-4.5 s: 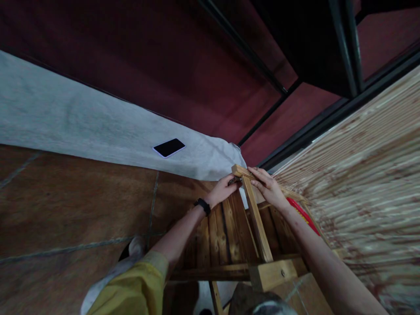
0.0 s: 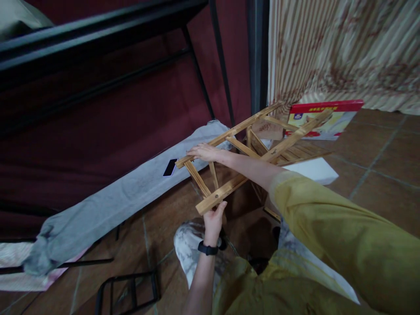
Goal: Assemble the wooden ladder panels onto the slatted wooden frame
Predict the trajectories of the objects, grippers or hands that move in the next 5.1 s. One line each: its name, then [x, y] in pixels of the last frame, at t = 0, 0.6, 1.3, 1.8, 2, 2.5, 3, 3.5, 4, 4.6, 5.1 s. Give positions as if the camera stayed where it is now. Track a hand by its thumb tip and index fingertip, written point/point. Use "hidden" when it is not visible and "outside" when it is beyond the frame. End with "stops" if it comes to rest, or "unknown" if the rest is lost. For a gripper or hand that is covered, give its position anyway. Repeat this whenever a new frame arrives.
wooden ladder panel: [246, 151] [245, 151] [241, 145] [243, 150] [235, 151] [236, 152] [237, 151] [238, 151] [241, 150] stops
left hand: [224, 202]/[220, 198] [214, 203]/[211, 200] [201, 195]/[200, 193] [206, 193]/[204, 191] [201, 195]/[199, 193] [199, 195]/[198, 194] [203, 204]/[200, 199] [265, 162]/[261, 152] [270, 150]/[263, 151] [272, 150]/[265, 152] [268, 148]/[259, 153]
right hand: [194, 157]/[187, 156] [195, 152]/[187, 149] [212, 130]/[203, 127] [264, 178]/[266, 167] [260, 171]/[258, 168] [262, 174]/[262, 170] [259, 168]/[262, 168] [258, 170]/[259, 168] [261, 168]/[261, 165] stops

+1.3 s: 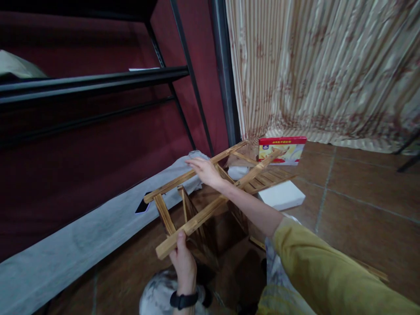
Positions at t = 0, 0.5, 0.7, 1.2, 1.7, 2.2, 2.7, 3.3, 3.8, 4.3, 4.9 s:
left hand: [181, 232]/[180, 230] [186, 229]/[184, 227] [181, 232]/[179, 230] [179, 233]/[178, 232] [183, 242]/[180, 237] [240, 192]/[236, 183] [244, 180]/[239, 181] [245, 180]/[240, 181] [243, 178]/[236, 183] [246, 182]/[242, 182] [246, 180]/[242, 180]
right hand: [193, 165]/[185, 163] [244, 206]/[244, 195] [239, 199]/[238, 196] [241, 202]/[240, 198] [238, 197]/[240, 196] [237, 198]/[238, 197] [240, 197]/[240, 193] stops

